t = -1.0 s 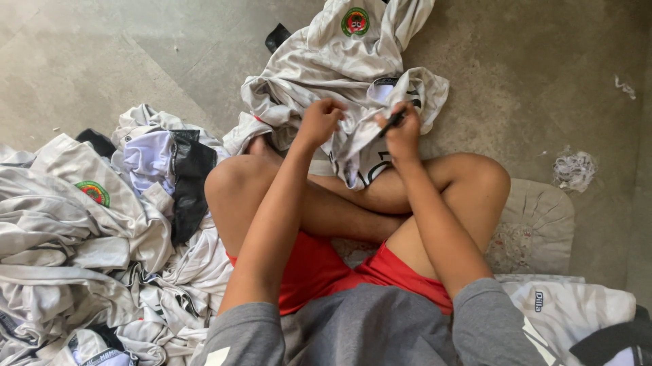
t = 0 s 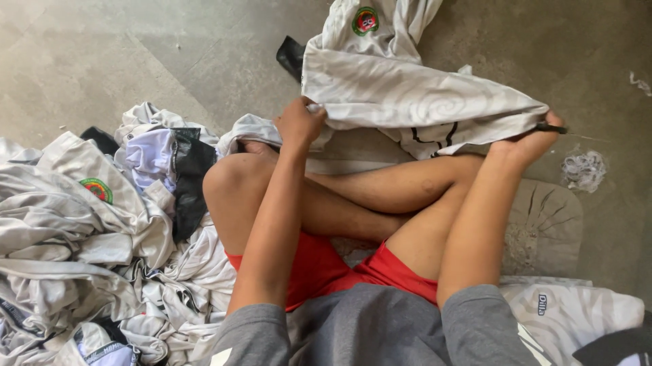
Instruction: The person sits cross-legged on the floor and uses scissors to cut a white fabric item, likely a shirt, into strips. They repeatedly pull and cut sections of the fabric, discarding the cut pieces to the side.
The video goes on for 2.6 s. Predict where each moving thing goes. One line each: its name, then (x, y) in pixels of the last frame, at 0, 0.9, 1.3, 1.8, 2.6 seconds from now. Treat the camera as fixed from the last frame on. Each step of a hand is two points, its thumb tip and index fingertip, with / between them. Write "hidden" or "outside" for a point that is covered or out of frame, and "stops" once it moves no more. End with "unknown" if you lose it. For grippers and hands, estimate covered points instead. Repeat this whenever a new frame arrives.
white shirt with round logo: (392, 86) (380, 88) (384, 97) (384, 108) (387, 98)
black-handled scissors: (548, 128) (343, 145) (370, 162) (392, 126) (376, 108)
left hand: (324, 108)/(315, 108) (321, 111)/(306, 101) (322, 96)/(304, 100) (349, 127)/(341, 106) (344, 112)/(351, 92)
right hand: (510, 98)/(517, 100) (347, 156)/(348, 144) (352, 177)/(364, 162) (368, 130)/(386, 125) (373, 113)/(380, 109)

